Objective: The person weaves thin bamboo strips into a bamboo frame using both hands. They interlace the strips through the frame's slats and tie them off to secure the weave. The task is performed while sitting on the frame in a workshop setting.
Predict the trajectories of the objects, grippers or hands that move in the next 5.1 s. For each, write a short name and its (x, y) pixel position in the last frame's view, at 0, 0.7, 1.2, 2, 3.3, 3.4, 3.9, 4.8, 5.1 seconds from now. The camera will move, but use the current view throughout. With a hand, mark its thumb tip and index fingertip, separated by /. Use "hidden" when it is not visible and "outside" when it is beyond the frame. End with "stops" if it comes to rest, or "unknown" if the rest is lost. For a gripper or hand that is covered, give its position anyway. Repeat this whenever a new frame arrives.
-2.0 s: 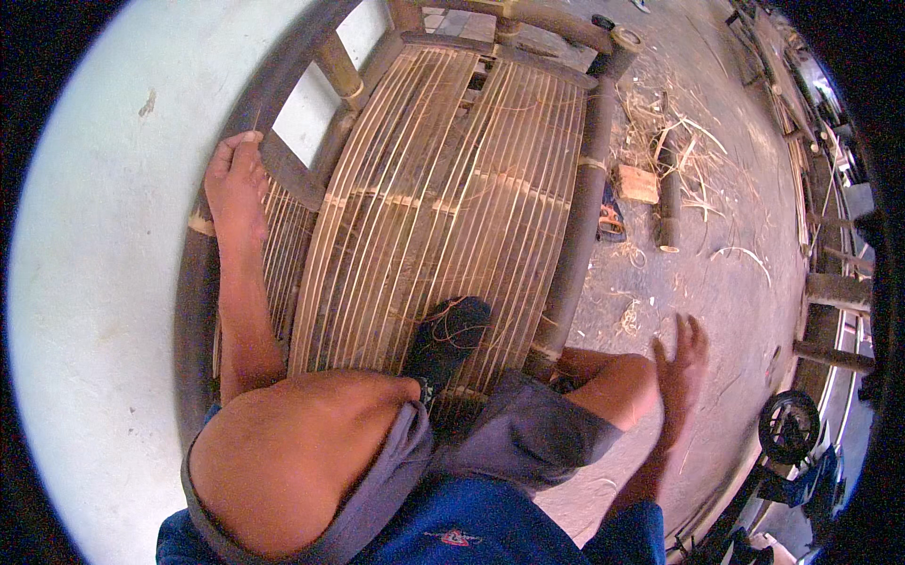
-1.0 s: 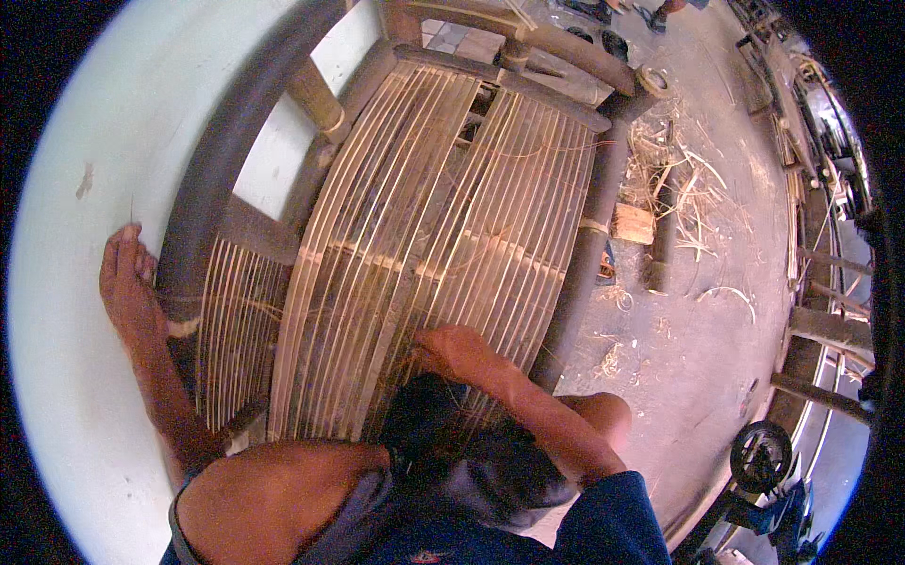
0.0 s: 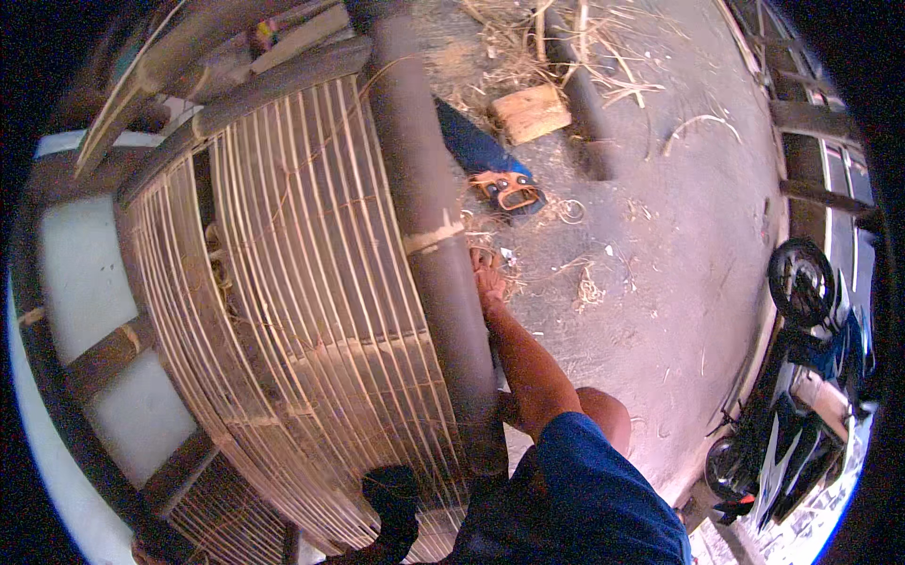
long thin orange strand: (322, 332) (322, 332) hidden hidden hidden hidden (408, 447) (362, 478) (349, 479)
thin wire needle: hidden hidden hidden (127, 534) hidden hidden (378, 541) (355, 539) (350, 543)
left hand: (137, 535)/(133, 530) (147, 548)/(141, 538) (139, 539)/(134, 529) (134, 539)/(135, 529) outside outside/(404, 560) (382, 545)/(389, 539) (361, 545)/(369, 536) (352, 550)/(357, 539)
right hand: (456, 266)/(472, 251) (516, 285)/(519, 279) (547, 281)/(556, 282) (578, 131)/(597, 121) (426, 533)/(410, 514) (427, 532)/(409, 512) (403, 507)/(402, 498) (361, 551)/(357, 539) (348, 549)/(345, 538)

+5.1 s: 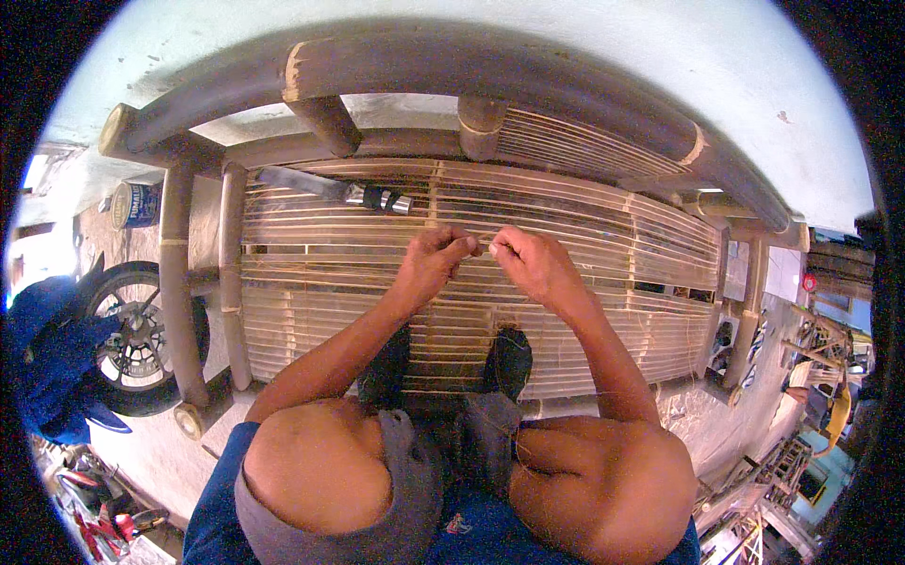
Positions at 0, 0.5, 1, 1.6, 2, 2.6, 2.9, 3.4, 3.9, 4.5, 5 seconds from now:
long thin orange strand: (489, 247) (487, 241) (497, 231) (488, 247) (479, 246) (465, 269) (471, 275) (464, 278) (461, 279) (473, 276) (464, 276)
thin wire needle: (479, 243) (481, 240) (483, 238) (483, 245) (470, 250) (461, 266) hidden hidden hidden hidden hidden
left hand: (473, 242)/(474, 252) (480, 246)/(478, 249) (476, 244)/(472, 252) (482, 249)/(478, 254) (464, 251)/(461, 262) (458, 267)/(458, 270) (464, 283)/(457, 285) (460, 282)/(460, 289) (455, 275)/(457, 287) (471, 284)/(462, 269) (462, 272)/(464, 282)
right hand: (495, 249)/(500, 248) (490, 238)/(500, 238) (511, 235)/(508, 219) (495, 248)/(496, 244) (489, 244)/(494, 242) (473, 275)/(477, 268) (476, 280)/(478, 273) (472, 281)/(471, 273) (469, 286)/(467, 279) (475, 277)/(475, 281) (466, 282)/(471, 272)

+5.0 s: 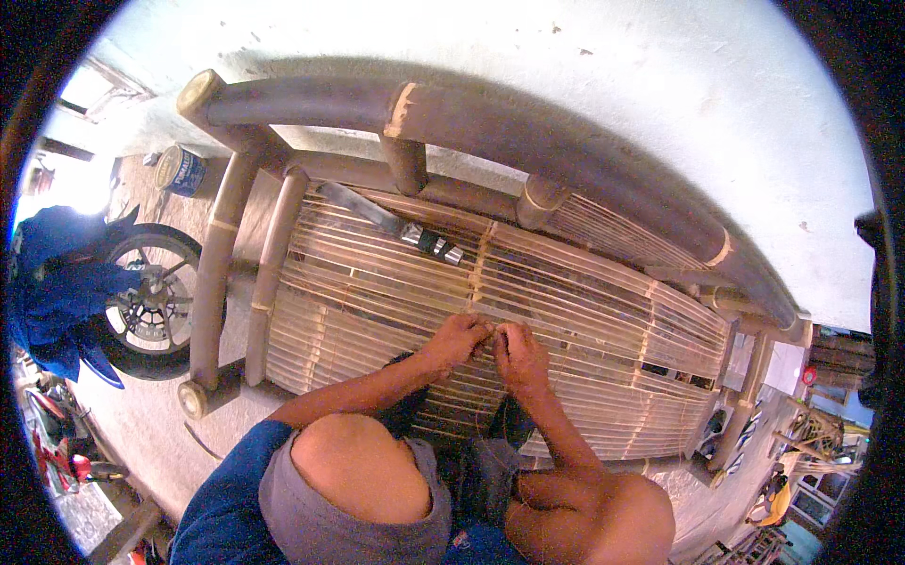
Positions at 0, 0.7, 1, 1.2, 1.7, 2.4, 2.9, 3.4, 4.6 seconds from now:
long thin orange strand: (493, 331) (514, 339) (524, 337) (543, 364) (498, 502) hidden hidden hidden hidden
left hand: (493, 327)/(492, 337) (483, 328)/(479, 324) (466, 333)/(464, 325) (401, 342)/(403, 319) (296, 371)/(290, 354) (310, 396)/(305, 378) (314, 419)/(315, 402) (325, 444)/(327, 428) (313, 497)/(324, 487)
right hand: (495, 337)/(500, 329) (517, 332)/(523, 330) (529, 331)/(536, 331) (542, 356)/(547, 355) (494, 512)/(492, 509) outside (524, 542)/(527, 537) (549, 519)/(558, 495) (571, 514)/(566, 496)

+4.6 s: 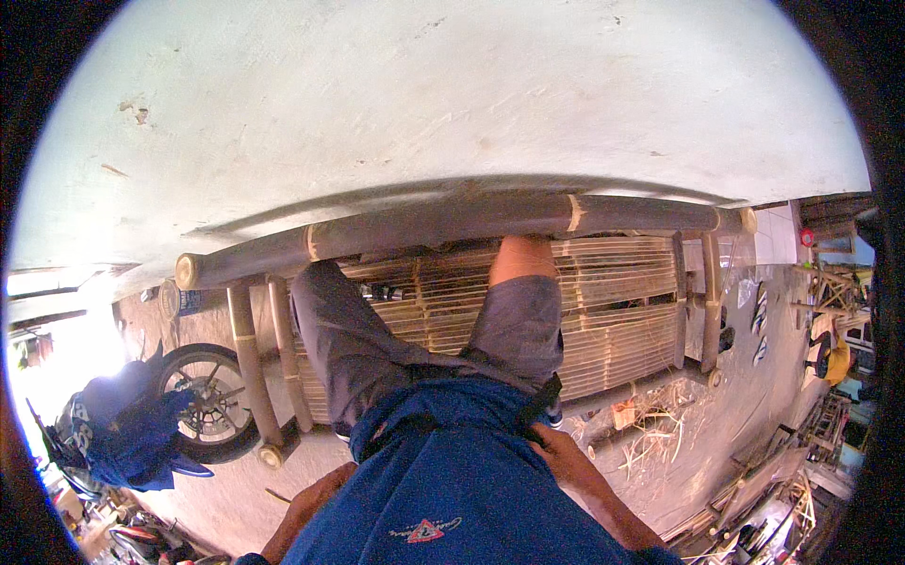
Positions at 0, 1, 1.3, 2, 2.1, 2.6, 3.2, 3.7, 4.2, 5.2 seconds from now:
left hand: (361, 479)/(369, 473) (358, 445)/(355, 439) (329, 425)/(335, 427) (374, 343)/(366, 342) (418, 385)/(413, 387) (476, 428)/(468, 410) (475, 425)/(469, 405) (421, 365)/(418, 356) (420, 348)/(415, 343) (264, 326)/(280, 329)
right hand: (522, 444)/(520, 433) (511, 430)/(509, 403) (509, 429)/(504, 410) (500, 420)/(499, 411) (499, 418)/(498, 407) (491, 412)/(505, 403) (471, 354)/(491, 350) (489, 343)/(513, 334) (456, 363)/(468, 350) (526, 248)/(532, 243)

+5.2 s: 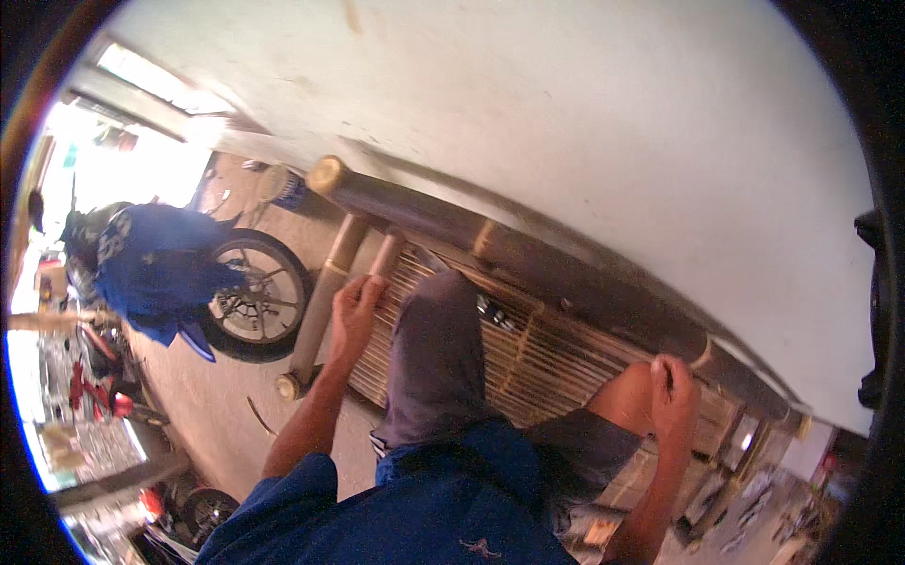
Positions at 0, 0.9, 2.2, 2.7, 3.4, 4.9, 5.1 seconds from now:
long thin orange strand: hidden (509, 378) (530, 364) (554, 371) (490, 536) (539, 544) (539, 544)
left hand: (378, 278)/(388, 289) (438, 372)/(436, 368) (446, 369)/(448, 362) (506, 372)/(512, 356) (501, 356)/(500, 347) (594, 394)/(599, 382) (620, 447)/(633, 439)
right hand: (659, 364)/(662, 361) (501, 380)/(520, 386) (549, 363)/(547, 372) (643, 370)/(632, 387) (666, 527)/(669, 531) (605, 501)/(597, 509) (606, 503)/(598, 510)

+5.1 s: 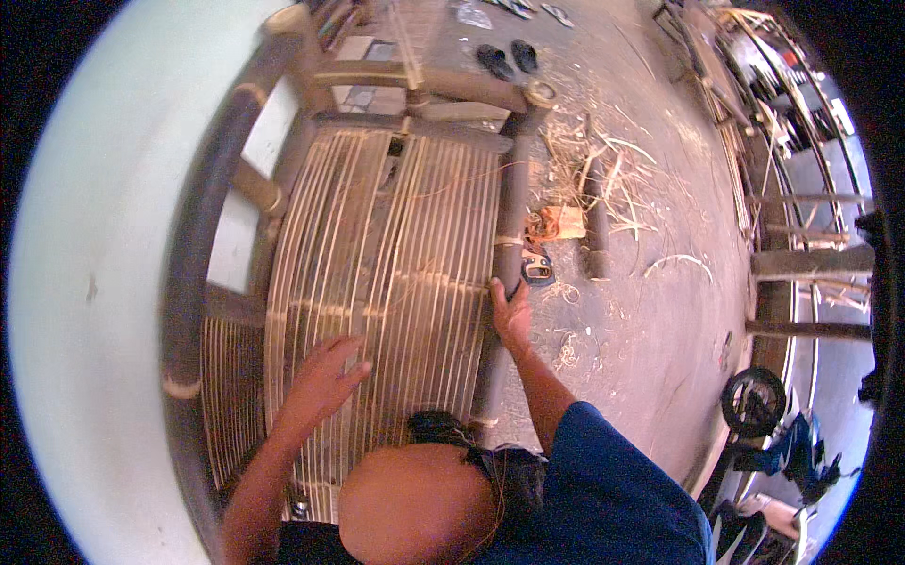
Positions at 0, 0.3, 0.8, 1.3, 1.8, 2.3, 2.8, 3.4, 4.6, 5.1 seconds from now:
bundle of orange twine: (542, 223) (542, 223) (542, 223) (542, 223) (541, 220) (535, 232) (510, 302) (475, 321) (438, 334) (451, 310)
left hand: (364, 369)/(357, 339) (481, 261)/(470, 217) (490, 274)/(472, 222) (496, 275)/(477, 224) (496, 274)/(477, 222) (485, 241)/(468, 218) (382, 298)/(401, 305) (236, 362)/(260, 359) (316, 381)/(321, 358) (322, 377)/(327, 360)
right hand: (497, 281)/(517, 276) (492, 289)/(516, 284) (516, 272)/(526, 267) (511, 265)/(516, 266) (582, 250)/(573, 251) (533, 238)/(531, 243) (429, 326)/(433, 320) (476, 313)/(481, 308) (443, 338)/(440, 336) (461, 310)/(451, 311)

